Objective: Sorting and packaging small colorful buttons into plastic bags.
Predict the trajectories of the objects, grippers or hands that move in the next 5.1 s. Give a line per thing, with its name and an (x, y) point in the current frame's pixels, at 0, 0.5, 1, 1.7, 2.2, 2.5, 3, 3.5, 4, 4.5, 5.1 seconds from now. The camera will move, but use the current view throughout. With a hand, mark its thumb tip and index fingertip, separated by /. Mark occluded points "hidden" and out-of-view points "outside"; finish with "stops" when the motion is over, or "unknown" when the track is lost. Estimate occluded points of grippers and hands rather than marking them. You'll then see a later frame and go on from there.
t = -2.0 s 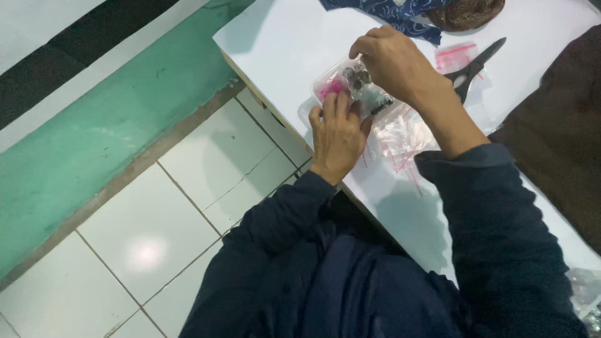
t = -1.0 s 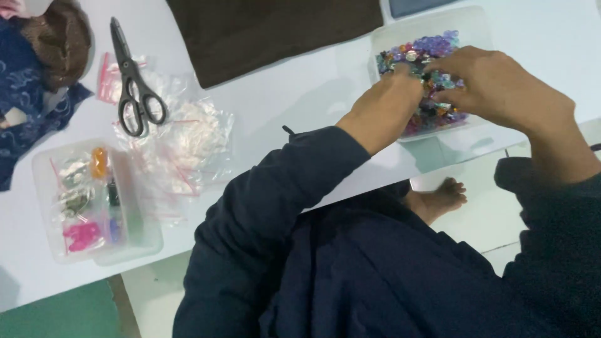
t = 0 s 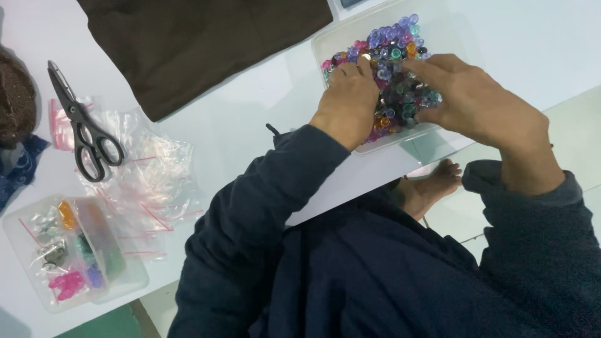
smoky gray button: hidden hidden hidden hidden hidden hidden hidden (366, 89) (261, 141) (256, 138) (263, 136)
left hand: (351, 110)/(360, 58) (355, 109)/(373, 61) (375, 109)/(380, 58) (360, 62)/(380, 45) (376, 76)/(364, 68) (369, 73)/(377, 72) (354, 79)/(362, 80) (363, 91)/(362, 89) (257, 145)/(257, 143) (251, 138)/(248, 131) (353, 77)/(369, 67)
right hand: (424, 117)/(403, 63) (400, 115)/(388, 61) (387, 106)/(375, 72) (406, 58)/(391, 43) (382, 79)/(375, 64) (382, 79)/(383, 73) (386, 86)/(370, 73) (362, 90)/(366, 83) (261, 141)/(250, 141) (262, 140)/(253, 133) (390, 71)/(374, 62)

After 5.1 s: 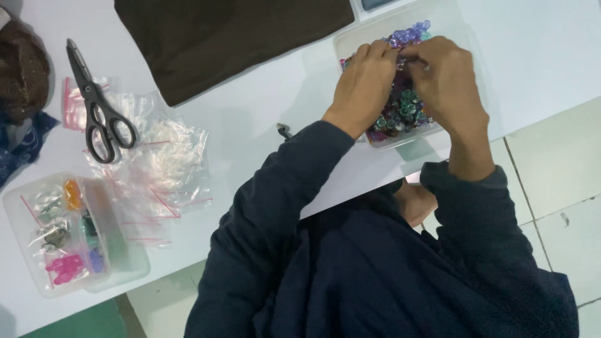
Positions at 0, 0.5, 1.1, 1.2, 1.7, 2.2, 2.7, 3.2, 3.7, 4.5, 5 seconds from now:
dark smoky button: hidden hidden hidden hidden hidden (364, 90) (281, 120) (283, 118) (285, 117) stops
left hand: (375, 71)/(392, 62) (371, 71)/(384, 70) (375, 72)/(398, 33) (380, 64)/(397, 30) (362, 57)/(383, 38) (361, 92)/(361, 76) (276, 125)/(276, 101) (283, 122)/(276, 118) (323, 102)/(323, 93) (358, 74)/(370, 83) (357, 74)/(389, 59)
right hand: (416, 64)/(400, 56) (411, 68)/(391, 62) (414, 65)/(400, 51) (409, 58)/(400, 48) (374, 87)/(372, 78) (366, 83)/(363, 83) (287, 117)/(276, 109) (290, 113)/(277, 108) (346, 101)/(328, 94) (414, 81)/(397, 65) (410, 74)/(400, 59)

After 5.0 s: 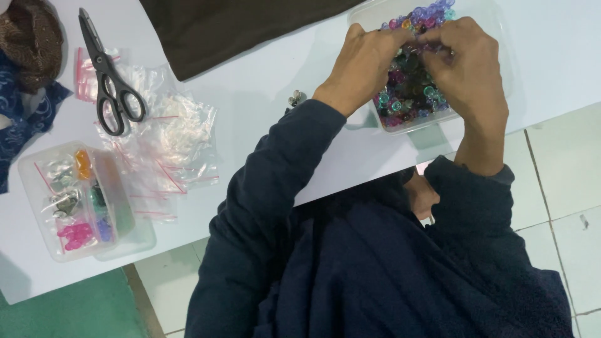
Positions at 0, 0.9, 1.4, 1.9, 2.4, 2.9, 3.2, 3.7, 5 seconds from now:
dark smoky button: hidden hidden (368, 62) (294, 89) (290, 95) stops
left hand: (373, 55)/(409, 40) (396, 45)/(423, 22) (359, 61)/(369, 50) (294, 104)/(279, 82) (292, 105)/(282, 91) (337, 88)/(336, 65) (380, 91)/(389, 93) (370, 86)/(380, 83) (399, 78)/(391, 78)
right hand: (430, 56)/(420, 40) (412, 58)/(411, 52) (372, 64)/(369, 53) (297, 86)/(285, 85) (293, 93)/(282, 93) (361, 79)/(350, 75) (405, 104)/(405, 88) (396, 95)/(399, 83) (405, 77)/(403, 61)

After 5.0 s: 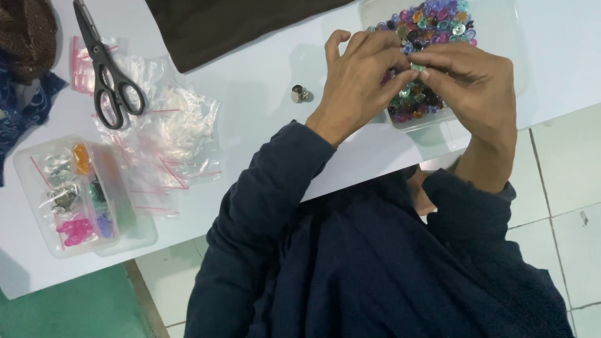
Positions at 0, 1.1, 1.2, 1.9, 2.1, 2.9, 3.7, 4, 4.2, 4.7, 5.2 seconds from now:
smoky gray button: (417, 69) (299, 83) (299, 84) (305, 88) (305, 88) hidden hidden hidden hidden hidden hidden
smoky gray button: hidden hidden hidden hidden hidden (385, 75) (303, 83) stops
left hand: (412, 73)/(403, 72) (301, 96)/(295, 76) (300, 98)/(295, 77) (389, 78)/(388, 78) (392, 84)/(394, 87) (377, 77)/(377, 73) (298, 104)/(299, 79) (297, 103)/(295, 79) (304, 99)/(296, 74) (394, 77)/(399, 89) (393, 65)/(398, 70)
right hand: (419, 72)/(417, 55) (309, 81)/(296, 71) (309, 80)/(295, 71) (410, 74)/(403, 67) (413, 92)/(416, 90) (385, 75)/(387, 68) (308, 80)/(295, 74) (312, 78)/(297, 69) (318, 86)/(300, 73) (420, 89)/(424, 90) (424, 80)/(416, 70)

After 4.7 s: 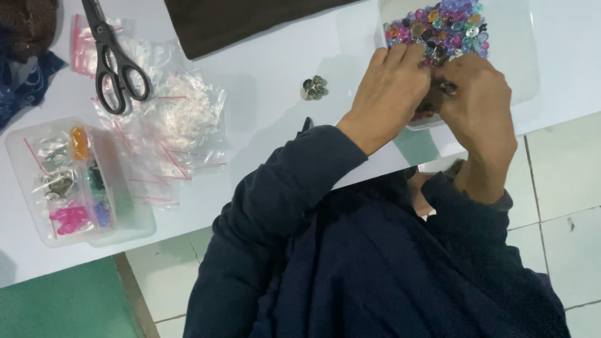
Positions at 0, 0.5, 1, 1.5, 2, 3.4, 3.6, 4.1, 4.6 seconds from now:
dark smoky button: hidden hidden (362, 67) (328, 83) (325, 84) (327, 84) (327, 84) (327, 84) hidden
smoky gray button: hidden hidden hidden hidden hidden hidden (424, 74) (431, 72) (409, 66)
left hand: (409, 78)/(413, 90) (408, 66)/(413, 71) (352, 64)/(351, 70) (322, 103)/(310, 68) (318, 99)/(311, 72) (408, 85)/(408, 96) (406, 78)/(408, 86) (425, 76)/(422, 70) (397, 68)/(399, 67)
right hand: (434, 92)/(438, 93) (440, 83)/(433, 73) (367, 62)/(359, 55) (333, 77)/(321, 63) (329, 82)/(318, 64) (430, 97)/(432, 97) (432, 73)/(427, 66) (443, 61)/(438, 90) (415, 68)/(417, 61)

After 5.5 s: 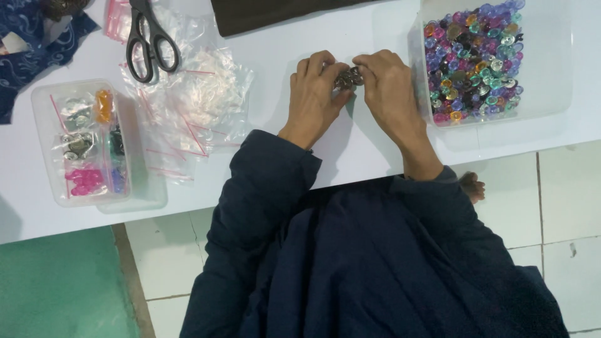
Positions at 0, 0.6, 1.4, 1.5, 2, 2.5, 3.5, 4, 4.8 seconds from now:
smoky gray button: hidden hidden hidden hidden (478, 73) (395, 76) (368, 79) stops
left hand: (348, 92)/(346, 68) (463, 76)/(481, 56) (456, 82)/(470, 67) (456, 81)/(469, 70) (482, 72)/(477, 64) (383, 76)/(391, 62) (351, 94)/(348, 66) (350, 96)/(346, 67) (458, 78)/(474, 54)
right hand: (366, 67)/(354, 60) (511, 62)/(496, 52) (503, 71)/(488, 62) (501, 72)/(487, 64) (495, 70)/(489, 62) (407, 74)/(401, 66) (359, 80)/(362, 61) (355, 81)/(361, 61) (504, 71)/(494, 51)

